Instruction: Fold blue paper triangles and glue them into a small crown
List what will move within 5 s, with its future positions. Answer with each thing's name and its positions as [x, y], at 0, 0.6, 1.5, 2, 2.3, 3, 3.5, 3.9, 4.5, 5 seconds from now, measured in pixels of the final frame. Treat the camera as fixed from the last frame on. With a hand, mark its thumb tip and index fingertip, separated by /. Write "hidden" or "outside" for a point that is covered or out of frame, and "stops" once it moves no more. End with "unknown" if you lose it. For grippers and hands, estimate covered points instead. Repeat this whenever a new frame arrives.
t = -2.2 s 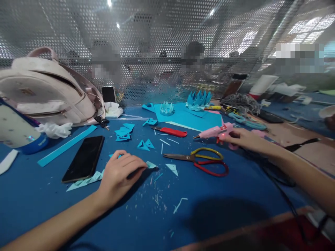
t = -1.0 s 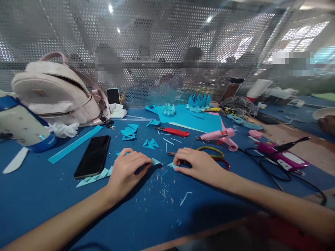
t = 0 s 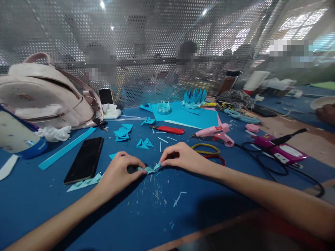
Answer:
right hand: [160, 165]/[160, 166] [158, 164]/[158, 165] [160, 163]/[159, 164] [159, 161]/[161, 163] [158, 162]/[161, 162] [157, 167]/[158, 167] [154, 170]/[161, 166] [153, 171]/[160, 167] [155, 165]/[157, 167] [155, 167]/[158, 168]

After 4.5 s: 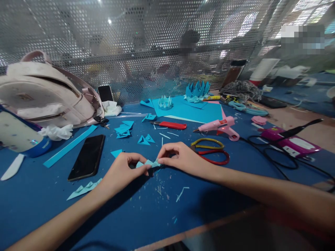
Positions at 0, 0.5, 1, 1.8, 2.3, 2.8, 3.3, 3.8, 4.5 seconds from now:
light blue zigzag strip of paper triangles: [113, 177] [112, 178] [112, 178] [113, 177] [117, 172] [117, 170] [125, 169] [131, 171] [134, 176]
left hand: [152, 164]/[149, 172] [152, 165]/[149, 172] [153, 163]/[148, 174] [152, 163]/[148, 173] [151, 167]/[151, 170] [150, 166]/[147, 167] [145, 166]/[146, 171] [148, 169]/[150, 173] [156, 176]/[153, 175]
right hand: [156, 161]/[159, 163] [156, 163]/[160, 164] [156, 163]/[160, 165] [155, 165]/[159, 165] [157, 167]/[160, 166] [160, 166]/[162, 168] [164, 171]/[161, 172] [158, 172]/[158, 170] [158, 172]/[159, 172]

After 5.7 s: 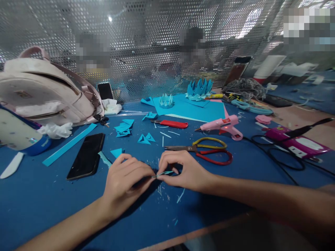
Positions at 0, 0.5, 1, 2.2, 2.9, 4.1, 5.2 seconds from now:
light blue zigzag strip of paper triangles: [134, 178] [134, 177] [135, 175] [146, 138] [144, 119] [147, 168] [154, 188]
left hand: [154, 173]/[155, 177] [154, 173]/[154, 176] [152, 171]/[152, 172] [132, 148]/[130, 142] [110, 126]/[115, 126] [123, 150]/[122, 150] [148, 170]/[142, 175]
right hand: [159, 177]/[160, 178] [158, 175]/[158, 175] [159, 169]/[160, 169] [176, 124]/[179, 127] [184, 119]/[186, 122] [180, 131]/[173, 130] [168, 156]/[167, 164]

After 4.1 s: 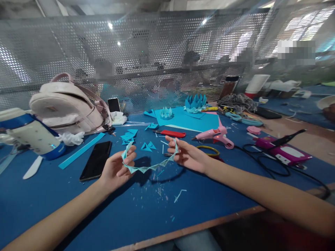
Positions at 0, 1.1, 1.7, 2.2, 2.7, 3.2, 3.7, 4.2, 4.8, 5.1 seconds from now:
light blue zigzag strip of paper triangles: [149, 169] [154, 184] [156, 182] [138, 194] [155, 170] [159, 158] [159, 156] [161, 159] [154, 150] [151, 152]
left hand: [130, 153]/[128, 153] [150, 168]/[144, 175] [153, 170]/[148, 175] [152, 167]/[148, 178] [148, 164]/[149, 168] [140, 157]/[139, 162] [137, 155]/[135, 159] [139, 162]/[141, 165] [127, 157]/[130, 147] [121, 147]/[125, 146]
right hand: [175, 139]/[170, 138] [165, 158]/[165, 166] [162, 170]/[161, 170] [161, 171]/[162, 170] [170, 140]/[171, 146] [184, 130]/[184, 133] [185, 133]/[191, 138] [186, 134]/[191, 138] [185, 137]/[187, 135] [180, 139]/[180, 137]

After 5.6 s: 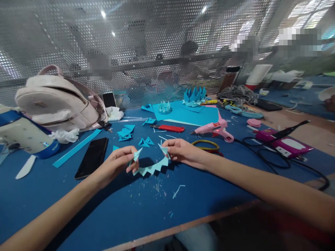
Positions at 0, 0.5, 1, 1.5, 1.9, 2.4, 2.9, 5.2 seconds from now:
light blue zigzag strip of paper triangles: [152, 169] [154, 175] [155, 175] [157, 173] [158, 173] [157, 172] [154, 171] [149, 142]
left hand: [136, 153]/[134, 163] [150, 167]/[144, 179] [151, 169]/[155, 172] [152, 173]/[159, 167] [153, 175]/[161, 171] [154, 172]/[159, 172] [155, 170]/[153, 183] unknown
right hand: [163, 149]/[163, 151] [159, 175]/[163, 170] [159, 175]/[163, 170] [159, 171]/[164, 167] [158, 172]/[162, 166] [157, 169]/[162, 165] [157, 166]/[161, 163] [158, 144]/[163, 147]

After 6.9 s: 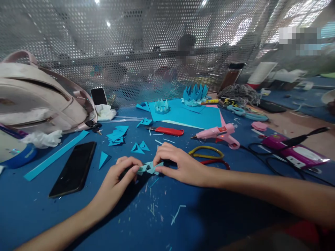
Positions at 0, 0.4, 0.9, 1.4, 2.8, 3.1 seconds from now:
pink hot glue gun: [219, 132] [219, 132] [219, 132] [219, 132] [177, 153] hidden
light blue zigzag strip of paper triangles: [149, 169] [151, 167] [149, 185] [152, 193] stops
left hand: [139, 165]/[143, 172] [140, 167]/[138, 171] [130, 162]/[136, 161] [132, 161]/[139, 164] [135, 164]/[134, 178] [135, 164]/[133, 178]
right hand: [155, 169]/[156, 170] [170, 167]/[168, 169] [177, 171]/[168, 165] unknown

